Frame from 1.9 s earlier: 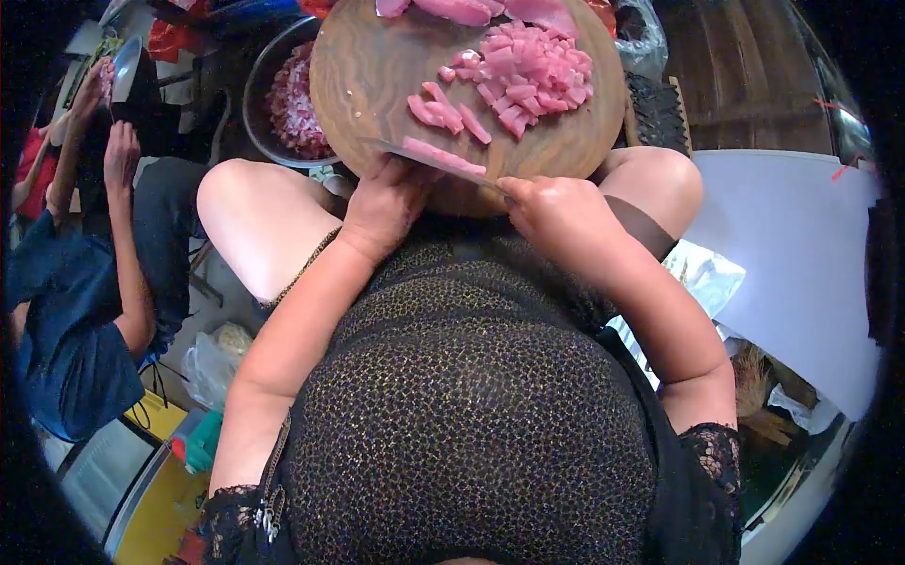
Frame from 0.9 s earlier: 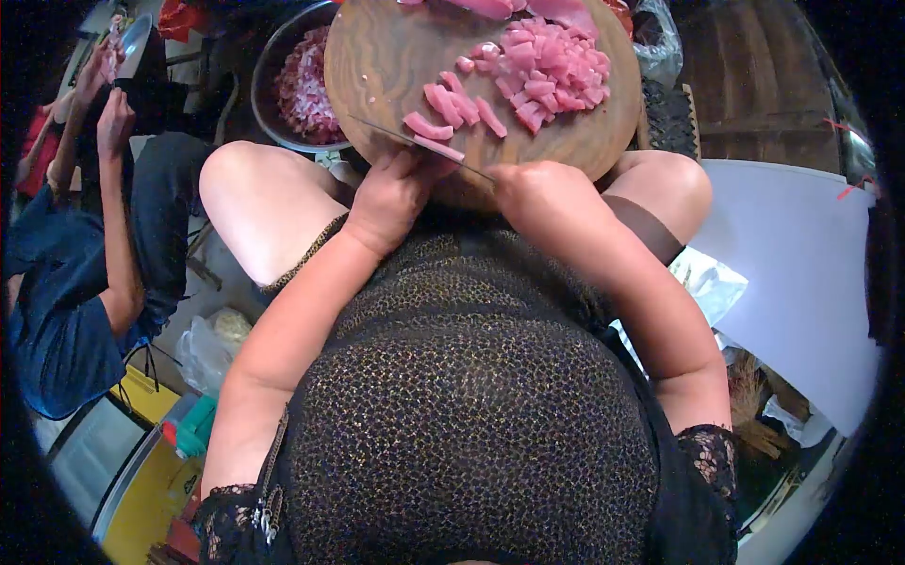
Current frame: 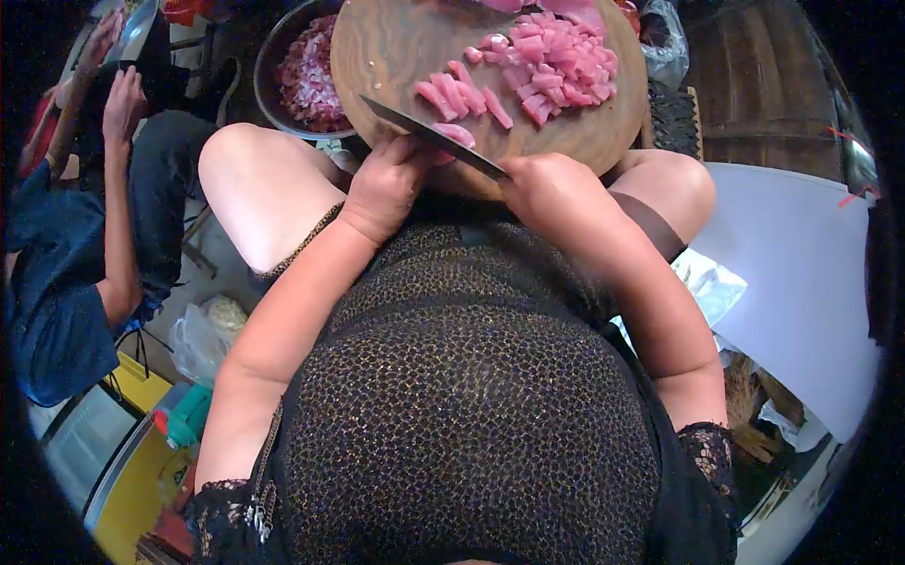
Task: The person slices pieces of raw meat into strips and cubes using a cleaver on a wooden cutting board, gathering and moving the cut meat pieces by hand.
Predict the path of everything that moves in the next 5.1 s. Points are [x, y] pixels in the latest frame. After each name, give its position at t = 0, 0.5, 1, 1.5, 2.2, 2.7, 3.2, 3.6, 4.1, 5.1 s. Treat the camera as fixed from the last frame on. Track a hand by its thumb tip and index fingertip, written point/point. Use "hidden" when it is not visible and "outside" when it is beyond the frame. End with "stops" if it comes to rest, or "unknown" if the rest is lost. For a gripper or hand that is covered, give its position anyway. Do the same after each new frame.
cleaver with wooden handle: [441, 141] [429, 110] [433, 145] [396, 94] [624, 60] [624, 65] [590, 96] [528, 185] [516, 174] [570, 163]
small piece of raw meat: [444, 150] [431, 150] [433, 159] [415, 143] hidden hidden hidden hidden hidden hidden
left hand: [428, 166]/[447, 151] [388, 159]/[386, 132] [428, 170]/[439, 156] [424, 159]/[417, 151] [520, 105]/[526, 79] [472, 140]/[466, 126] [459, 189]/[440, 158] [468, 161]/[451, 159] [462, 177]/[462, 157] [474, 175]/[459, 155]
right hand: [503, 185]/[502, 178] [493, 165]/[488, 148] [491, 190]/[502, 188] [461, 153]/[456, 134] [615, 116]/[612, 133] [623, 123]/[620, 137] [614, 177]/[603, 182] [581, 244]/[572, 226] [576, 221]/[574, 226] [613, 234]/[606, 221]

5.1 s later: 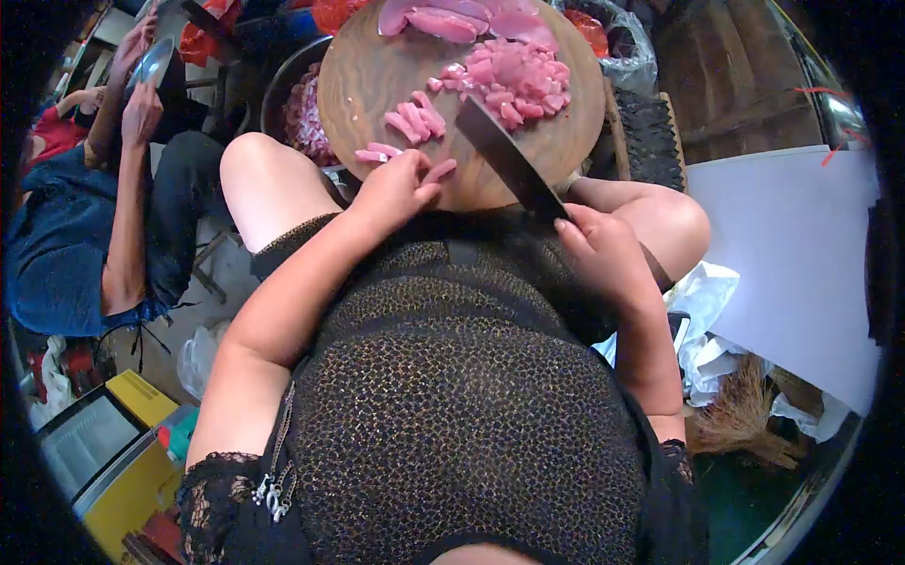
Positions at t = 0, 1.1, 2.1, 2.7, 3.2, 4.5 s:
cleaver with wooden handle: [512, 162] [524, 146] [503, 163] [455, 173] [429, 178] [516, 143]
left hand: [438, 189]/[424, 173] [450, 177]/[451, 157] [370, 161]/[378, 146] [405, 188]/[389, 165] [407, 183]/[419, 162] [407, 152]/[396, 130]
right hand: [561, 222]/[556, 214] [567, 201]/[566, 197] [550, 213]/[549, 208] [512, 227]/[507, 213] [480, 218]/[485, 221] [556, 186]/[560, 195]

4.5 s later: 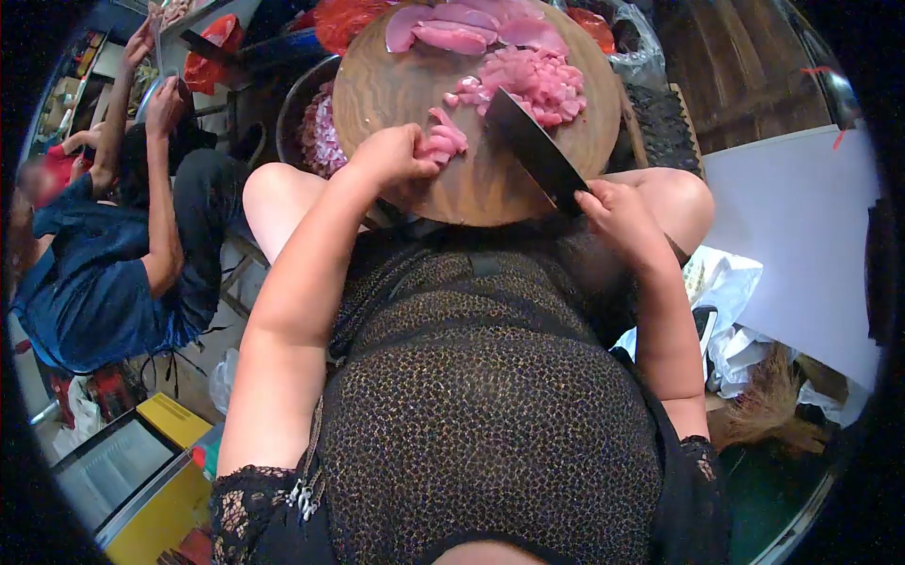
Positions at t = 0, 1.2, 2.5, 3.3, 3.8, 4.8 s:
cleaver with wooden handle: [537, 154] [535, 154] [536, 154] [534, 155] [533, 155] [437, 180]
bunch of raw meat strips: [440, 140] [441, 148] [431, 172] [431, 172] [430, 168] [424, 165]
left hand: [430, 169]/[416, 148] [430, 155]/[424, 141] [411, 152]/[393, 150] [391, 142]/[378, 147] [417, 155]/[406, 151] [417, 187]/[412, 164]
right hand: [581, 195]/[585, 203] [575, 199]/[578, 207] [575, 199]/[578, 209] [574, 200]/[575, 206] [575, 199]/[576, 207] [493, 222]/[492, 205]

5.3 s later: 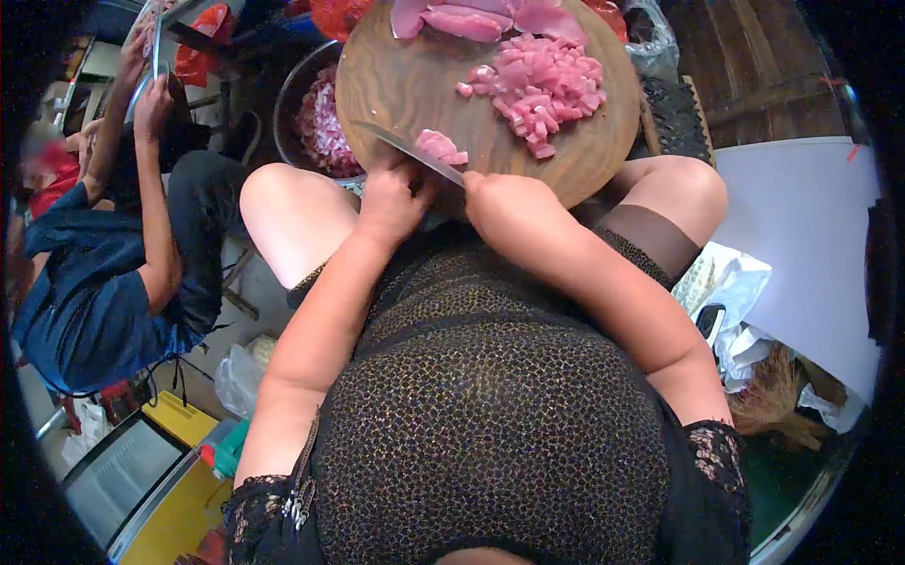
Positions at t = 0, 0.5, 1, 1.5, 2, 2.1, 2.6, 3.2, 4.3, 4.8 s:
cleaver with wooden handle: [417, 154] [537, 53] [604, 18] [614, 9] [621, 11] [618, 10] [604, 10] [533, 121] [502, 131] [496, 142]
bunch of raw meat strips: [438, 153] [429, 169] [442, 124] [485, 85] hidden hidden hidden hidden hidden hidden
oval slice of raw meat: [462, 25] [462, 25] [462, 25] [462, 25] [462, 25] [462, 25] [445, 43] [461, 137] [466, 146] [469, 141]
left hand: [440, 178]/[452, 153] [441, 195]/[403, 139] [450, 152]/[418, 93] [484, 96]/[478, 80] [565, 87]/[564, 55] [543, 47]/[552, 28] [432, 39]/[432, 35] [477, 128]/[476, 90] [468, 169]/[467, 151] [482, 156]/[483, 127]
right hand: [479, 200]/[481, 201] [587, 109]/[573, 95] [628, 63]/[620, 69] [635, 51]/[622, 52] [639, 55]/[626, 60] [637, 56]/[624, 57] [626, 55]/[617, 56] [578, 156]/[581, 165] [560, 195]/[554, 167] [558, 184]/[552, 165]

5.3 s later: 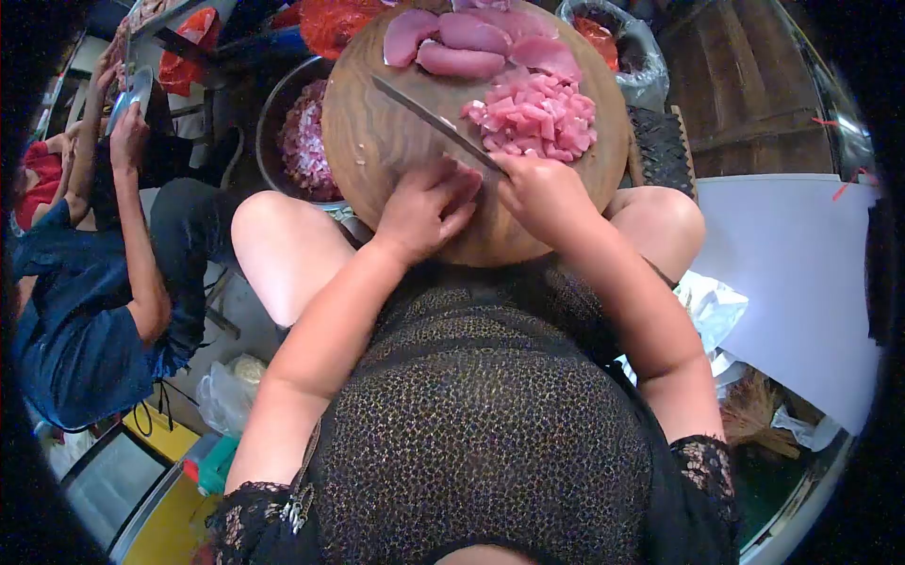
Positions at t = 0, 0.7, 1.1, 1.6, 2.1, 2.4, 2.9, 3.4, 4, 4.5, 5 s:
cleaver with wooden handle: [441, 127] [455, 174] [451, 145] [457, 191] [452, 165] [464, 205] [404, 180] [464, 212] [413, 194] [455, 217] [411, 201]
oval slice of raw meat: [460, 185] [451, 186] [449, 201] [446, 200] [444, 212] [445, 220] [441, 221] [437, 223] [433, 219] [440, 232] [433, 229]
left hand: [470, 206]/[470, 183] [462, 211]/[466, 179] [456, 220]/[459, 195] [456, 213]/[457, 189] [452, 229]/[461, 205] [450, 223]/[464, 197] [447, 232]/[453, 212] [441, 232]/[450, 212] [440, 237]/[453, 217] stops
right hand: [501, 176]/[495, 159] [517, 218]/[519, 214] [507, 195]/[500, 174] [525, 237]/[519, 224] [514, 219]/[509, 201] [534, 252]/[525, 229] [461, 205]/[456, 189] [527, 253]/[515, 231] [473, 218]/[469, 210] [528, 257]/[519, 241] [484, 236]/[483, 230]

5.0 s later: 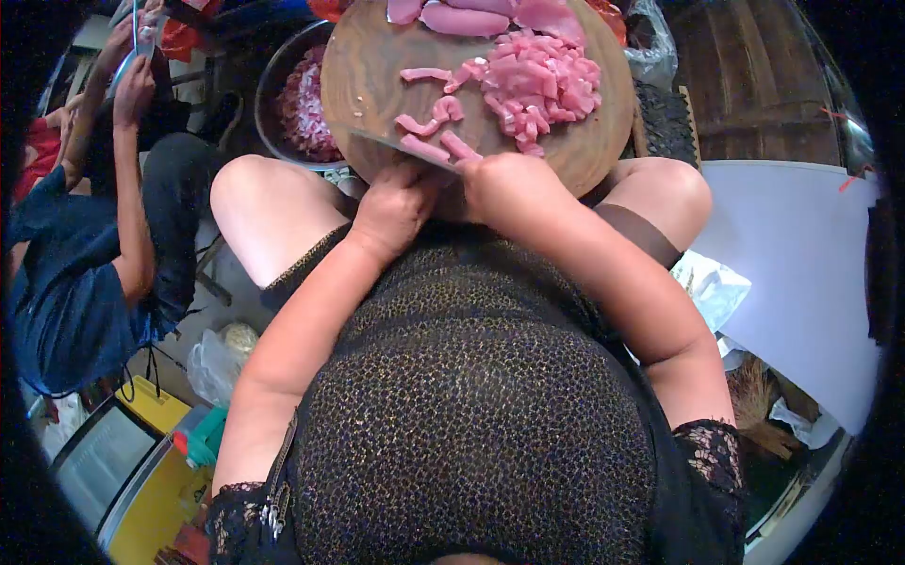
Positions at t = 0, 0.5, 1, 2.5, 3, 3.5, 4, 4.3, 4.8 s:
cleaver with wooden handle: [407, 150] [441, 168] [421, 168] [421, 146] [416, 175] [396, 110] [412, 169] [406, 173] [402, 142]
oval slice of raw meat: [427, 169] [434, 174] [422, 179] [420, 181] [421, 186] [421, 180] [408, 181] stops
left hand: [430, 188]/[448, 172] [429, 194]/[434, 177] [423, 198]/[438, 177] [400, 193]/[398, 176] [417, 198]/[423, 184] [422, 191]/[408, 178] [413, 191]/[395, 178] [410, 189]/[402, 173] [413, 185]/[394, 175]
right hand: [481, 187]/[481, 183] [518, 207]/[516, 196] [498, 214]/[496, 212] [491, 197]/[484, 180] [490, 215]/[488, 206] [453, 167]/[450, 148] [479, 215]/[479, 206] [475, 214]/[482, 212] [477, 193]/[456, 165]

